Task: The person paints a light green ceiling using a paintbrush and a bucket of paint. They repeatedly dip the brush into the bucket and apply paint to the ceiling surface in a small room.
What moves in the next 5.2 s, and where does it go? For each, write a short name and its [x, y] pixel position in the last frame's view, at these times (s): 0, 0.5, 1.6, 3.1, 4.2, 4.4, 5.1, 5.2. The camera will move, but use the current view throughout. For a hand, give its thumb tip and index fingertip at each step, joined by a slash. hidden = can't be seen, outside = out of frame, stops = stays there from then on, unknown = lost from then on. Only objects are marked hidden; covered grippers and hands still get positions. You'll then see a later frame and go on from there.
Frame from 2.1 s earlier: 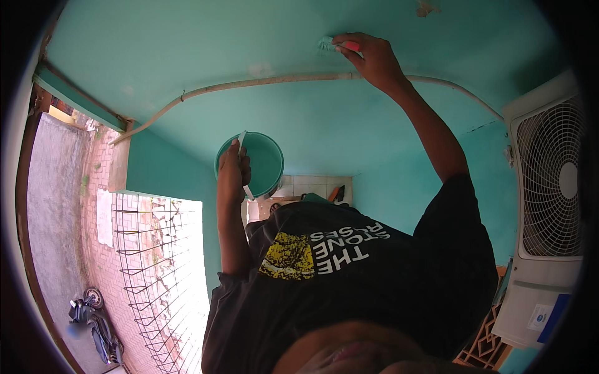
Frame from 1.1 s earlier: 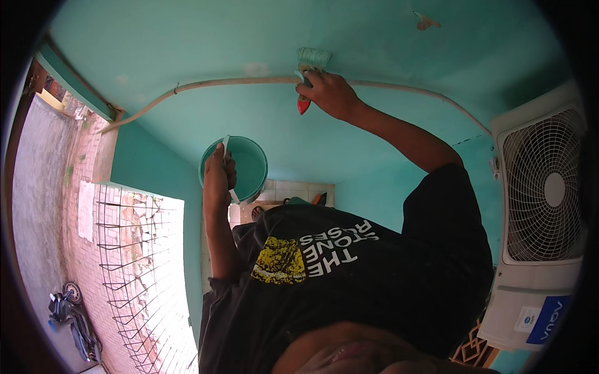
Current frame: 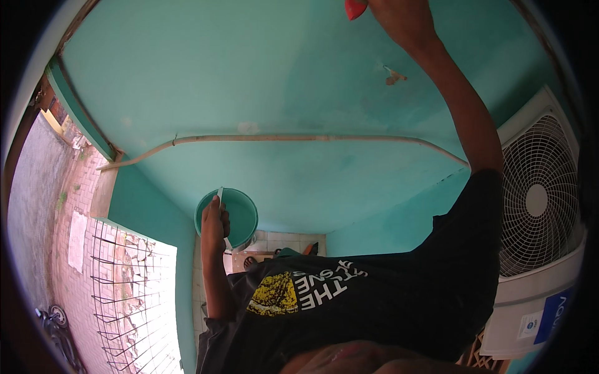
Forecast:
paintbrush with red-tipped handle: [357, 3] outside outside [378, 18] [353, 94] [332, 98] [365, 59] [332, 78]
bucket of green paint: [226, 218] [226, 220] [224, 217] [225, 219] [228, 216] [226, 219] [217, 226] [218, 227]
right hand: [359, 1]/outside outside outside [377, 27]/[367, 18] [357, 104]/[348, 99] [337, 104]/[334, 100] [354, 57]/[345, 49] [332, 89]/[321, 84]

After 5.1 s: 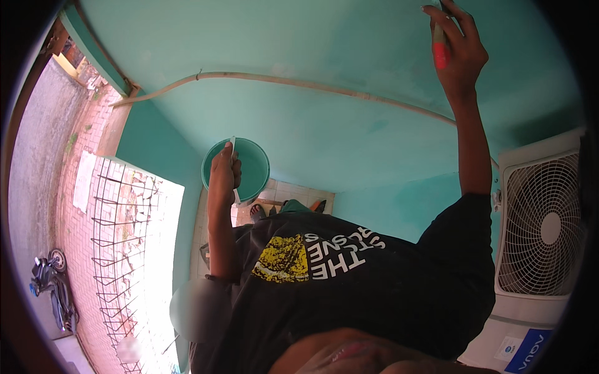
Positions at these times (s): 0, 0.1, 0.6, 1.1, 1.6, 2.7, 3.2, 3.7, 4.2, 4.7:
paintbrush with red-tipped handle: [438, 30] [396, 37] [429, 30] [414, 21] [363, 33] [408, 77] [417, 81] [401, 110] [316, 159] [322, 159]
bucket of green paint: [236, 170] [237, 171] [237, 174] [239, 169] [238, 170] [255, 162] [261, 158] [283, 147] [314, 148] [316, 155]
left hand: [228, 142]/[233, 160] [230, 143]/[236, 161] [239, 144]/[244, 163] [231, 145]/[236, 163] [229, 142]/[235, 156] [244, 138]/[245, 157] [250, 132]/[251, 149] [273, 119]/[273, 135] [313, 115]/[311, 135] [326, 121]/[323, 142]
right hand: [426, 24]/[420, 12] [393, 49]/[384, 40] [414, 31]/[406, 21] [399, 20]/[396, 10] [364, 41]/[360, 33] [410, 82]/[407, 75] [410, 100]/[410, 90] [392, 116]/[398, 107] [317, 166]/[314, 156] [295, 164]/[297, 160]

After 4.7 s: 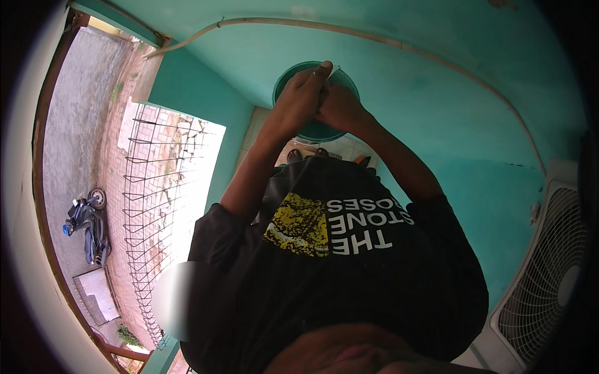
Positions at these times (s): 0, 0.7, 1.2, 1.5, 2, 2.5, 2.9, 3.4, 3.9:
paintbrush with red-tipped handle: [336, 107] [345, 108] [386, 113] [395, 114] [397, 112] [394, 110] [393, 114] [389, 114] [382, 114]
bucket of green paint: [315, 101] [318, 108] [329, 116] [329, 116] [331, 114] [326, 115] [326, 113] [324, 116] [319, 118]
left hand: [327, 64]/[327, 87] [324, 72]/[323, 100] [345, 85]/[341, 107] [349, 89]/[345, 103] [352, 78]/[351, 102] [350, 78]/[350, 100] [346, 77]/[347, 102] [339, 82]/[341, 106] [329, 83]/[332, 110]
right hand: [310, 110]/[314, 106] [336, 111]/[337, 105] [388, 110]/[390, 106] [397, 113]/[398, 108] [399, 110]/[401, 105] [400, 109]/[402, 104] [399, 113]/[398, 108] [396, 115]/[395, 109] [388, 113]/[389, 108]

